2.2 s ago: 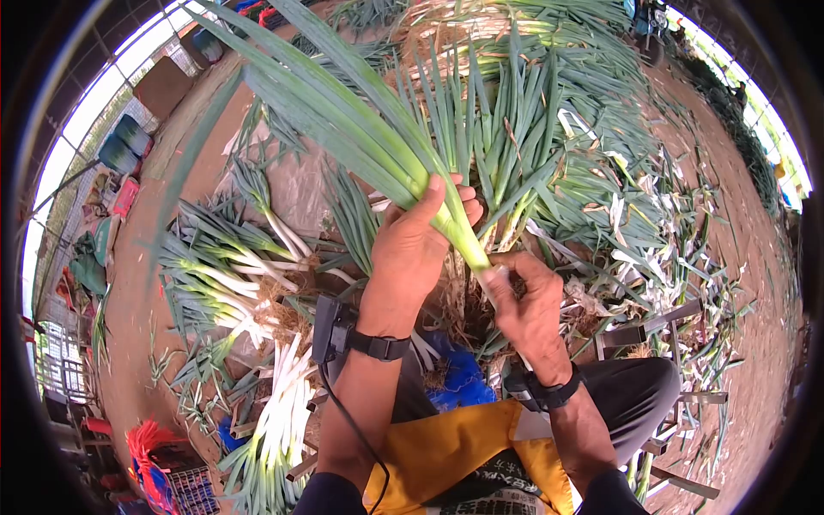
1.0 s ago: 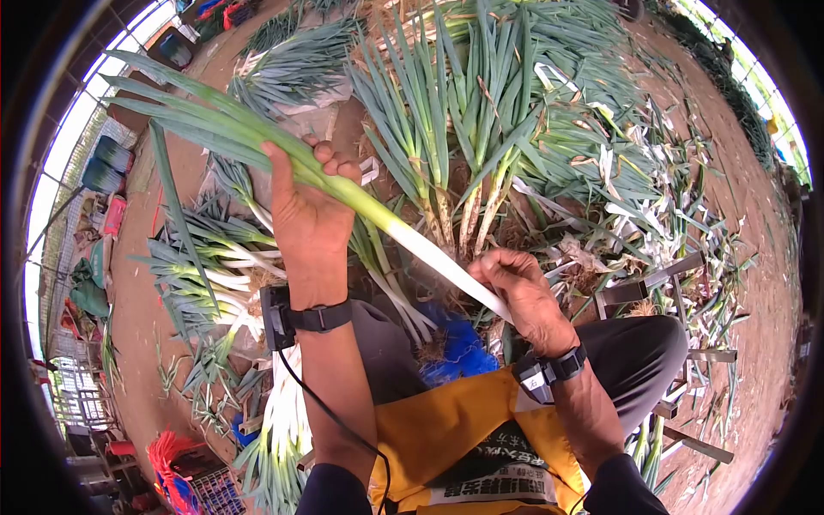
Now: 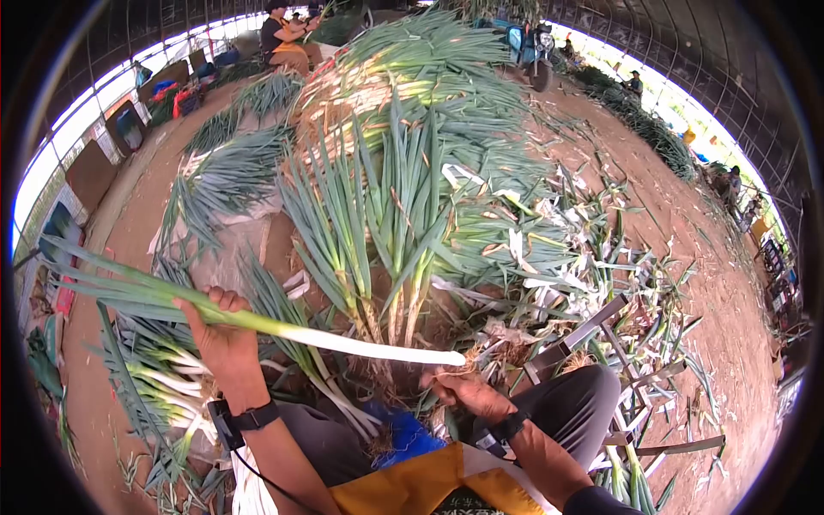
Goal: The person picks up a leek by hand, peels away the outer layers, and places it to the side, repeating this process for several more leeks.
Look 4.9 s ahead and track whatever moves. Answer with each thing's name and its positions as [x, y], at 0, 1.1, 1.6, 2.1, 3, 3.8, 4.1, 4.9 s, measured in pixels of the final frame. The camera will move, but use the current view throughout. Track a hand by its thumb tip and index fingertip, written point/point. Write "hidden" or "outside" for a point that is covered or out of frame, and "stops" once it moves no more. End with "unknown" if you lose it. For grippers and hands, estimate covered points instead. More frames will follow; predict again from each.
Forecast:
leek with a drooping leaf: [277, 330] [674, 274] [717, 365] [631, 450] hidden hidden hidden hidden
thick leek with fanned leaves: [364, 286] [364, 286] [364, 286] [364, 286] [364, 286] [387, 294] [401, 278] [271, 324]
slender unpeeled leek: [350, 304] [350, 304] [350, 304] [350, 304] [350, 304] [369, 316] [375, 319] [387, 351]
left hand: [177, 302]/[202, 292] [432, 326]/[445, 335] [396, 298]/[411, 312] [361, 287]/[380, 298] [256, 280]/[281, 287] [275, 275]/[295, 285] [281, 284]/[305, 294] [209, 281]/[223, 275]
right hand: [442, 378]/[436, 383] [719, 255]/[704, 244] [706, 368]/[712, 353] [634, 345]/[637, 328] [391, 310]/[396, 306] [393, 316]/[395, 306] [403, 298]/[408, 281] [443, 412]/[437, 394]

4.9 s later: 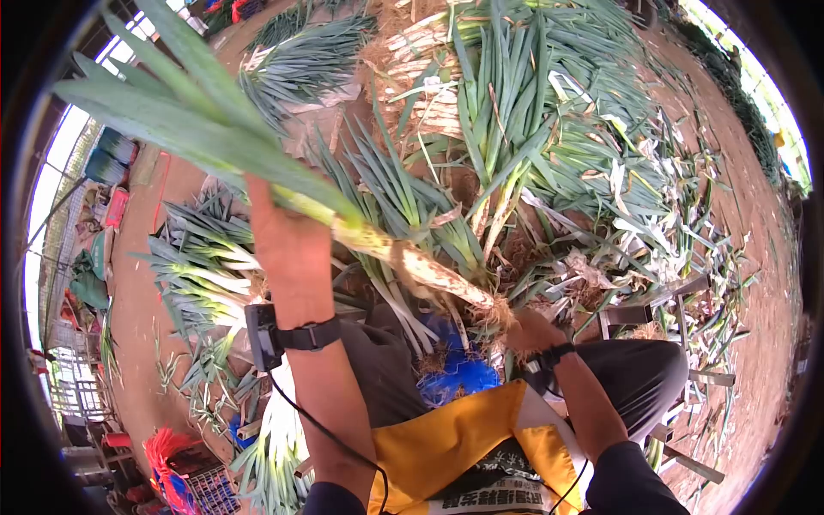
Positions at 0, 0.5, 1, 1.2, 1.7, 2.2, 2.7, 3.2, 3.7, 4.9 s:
thick leek with fanned leaves: [337, 225] [375, 216] [410, 227] [405, 226] [361, 229] [329, 231] [339, 233] [295, 242] [311, 241] [283, 229]
outer leek leaf with dirty sheath: hidden hidden [369, 91] [447, 40] [496, 226] [512, 265] [547, 268] [625, 168] hidden hidden
left hand: [256, 171]/[277, 162] [304, 171]/[307, 159] [368, 167]/[380, 155] [336, 158]/[378, 162] [266, 169]/[321, 172] [225, 184]/[284, 177] [218, 189]/[278, 178] [176, 215]/[234, 190] [187, 205]/[258, 195] [197, 198]/[240, 197]
right hand: [511, 347]/[507, 324] [516, 231]/[506, 209] [439, 239]/[432, 243] [456, 233]/[445, 237] [485, 294]/[488, 279] [500, 329]/[504, 316] [521, 337]/[519, 327] [649, 231]/[673, 218] [508, 324]/[503, 320] [601, 436]/[603, 422]

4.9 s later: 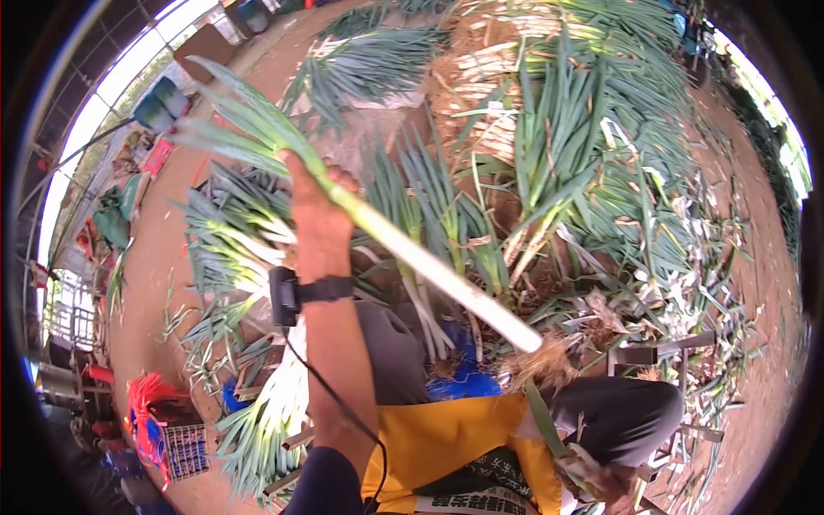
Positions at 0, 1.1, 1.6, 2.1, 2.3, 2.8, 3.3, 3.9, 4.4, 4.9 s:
thick leek with fanned leaves: [350, 203] [495, 195] [469, 237] [452, 217] [424, 206] [361, 197] [432, 209] [446, 227] [431, 240] [396, 237]
broad green leek leaf: hidden hidden [449, 108] [374, 270] [383, 393] [661, 256] [646, 303] stops
white leek sheath strip: hidden hidden hidden hidden hidden hidden hidden hidden [487, 266] [621, 308]
left hand: [279, 153]/[320, 163] [467, 190]/[468, 156] [444, 162]/[448, 155] [442, 160]/[446, 158] [403, 151]/[407, 149] [296, 156]/[318, 156] [362, 147]/[405, 166] [376, 150]/[432, 174] [360, 160]/[421, 193] [324, 162]/[352, 168]
right hand: [594, 458]/[597, 447] [491, 218]/[496, 193] [462, 247]/[477, 221] [468, 270]/[467, 255] [479, 344]/[475, 331] [749, 295]/[762, 281] [509, 293]/[513, 271] [509, 293]/[509, 289] [498, 295]/[489, 296] [623, 308]/[616, 308]

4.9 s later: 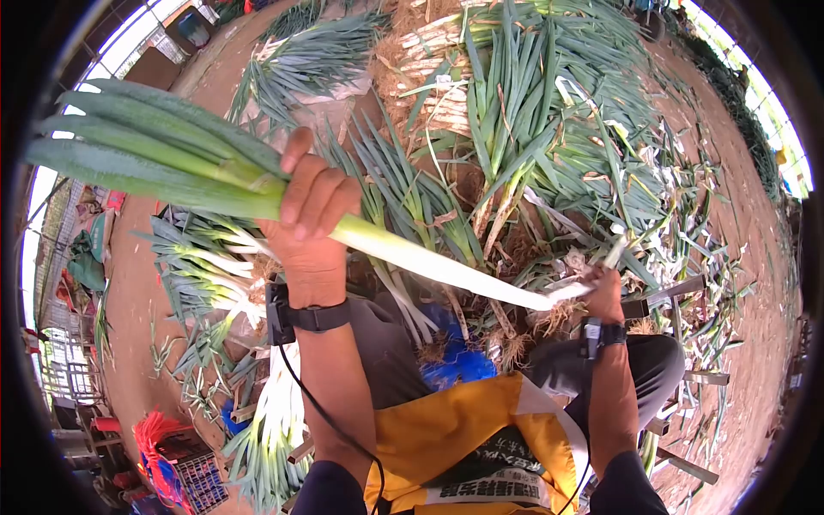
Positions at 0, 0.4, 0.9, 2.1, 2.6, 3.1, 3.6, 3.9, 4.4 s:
thick leek with fanned leaves: [341, 228] [345, 215] [339, 200] [327, 205] [338, 214] [337, 219] [337, 256] [332, 246] [337, 248]
white leek sheath strip: [603, 264] [550, 248] [501, 284] [597, 232] [510, 288] [519, 291] [502, 310] [556, 275] [509, 296]
left hand: [252, 162]/[284, 163] [253, 159]/[295, 149] [235, 167]/[312, 148] [214, 181]/[279, 169] [220, 170]/[295, 150] [244, 157]/[294, 150] [280, 157]/[286, 181] [258, 147]/[265, 181] [263, 162]/[276, 178]
right hand: [604, 264]/[597, 265] [525, 291]/[536, 262] [502, 296]/[507, 280] [600, 249]/[607, 239] [525, 314]/[525, 300] [520, 321]/[515, 311] [500, 327]/[496, 323] [544, 280]/[539, 281] [506, 332]/[499, 291]

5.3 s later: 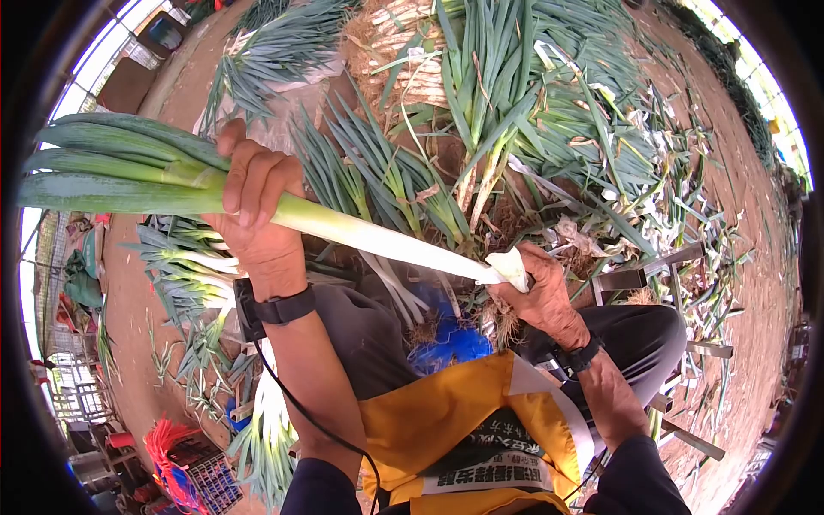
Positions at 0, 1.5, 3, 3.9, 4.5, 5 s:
thick leek with fanned leaves: [294, 212] [295, 187] [315, 178] [325, 176] [356, 178] [358, 178]
left hand: [196, 154]/[219, 148] [180, 178]/[243, 165] [226, 152]/[252, 144] [247, 149]/[267, 140] [257, 145]/[278, 139] [264, 146]/[280, 139]
right hand: [496, 287]/[498, 259] [546, 249]/[543, 238] [538, 256]/[544, 242] [553, 262]/[558, 252] [566, 265]/[569, 249] [562, 268]/[568, 256]

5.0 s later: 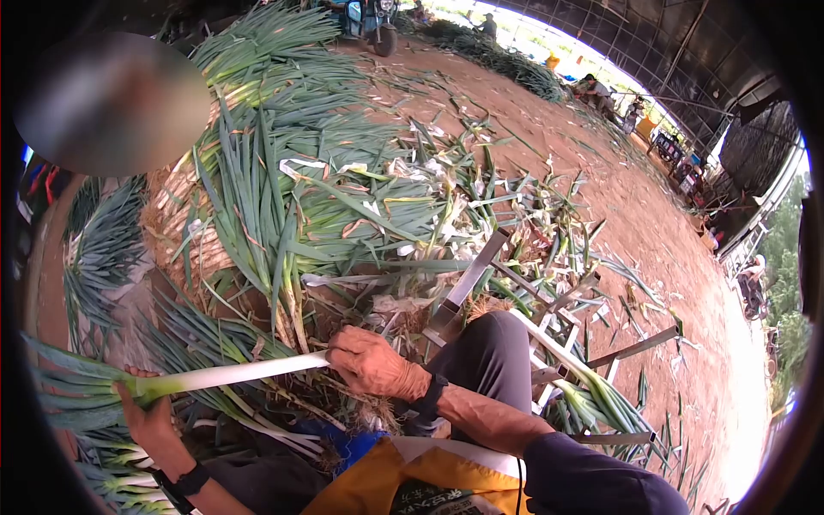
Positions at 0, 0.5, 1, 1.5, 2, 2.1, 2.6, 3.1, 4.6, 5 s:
thick leek with fanned leaves: [174, 382] [174, 383] [161, 382] [160, 387] [160, 390] [162, 390] [166, 387] [168, 390] [155, 397] [163, 397]
left hand: [118, 376]/[125, 366] [120, 378]/[128, 365] [93, 392]/[112, 369] [88, 394]/[114, 374] [90, 389]/[118, 375] [89, 388]/[118, 374] [93, 383]/[122, 373] [93, 384]/[121, 376] [88, 402]/[110, 391] [92, 395]/[106, 385]
right hand: [340, 366]/[332, 358] [339, 369]/[334, 358] [339, 375]/[335, 359] [344, 395]/[339, 383] [338, 399]/[328, 381] [338, 402]/[329, 384] [341, 402]/[341, 387] [345, 392]/[339, 378] [337, 379]/[326, 372] [347, 397]/[330, 392]

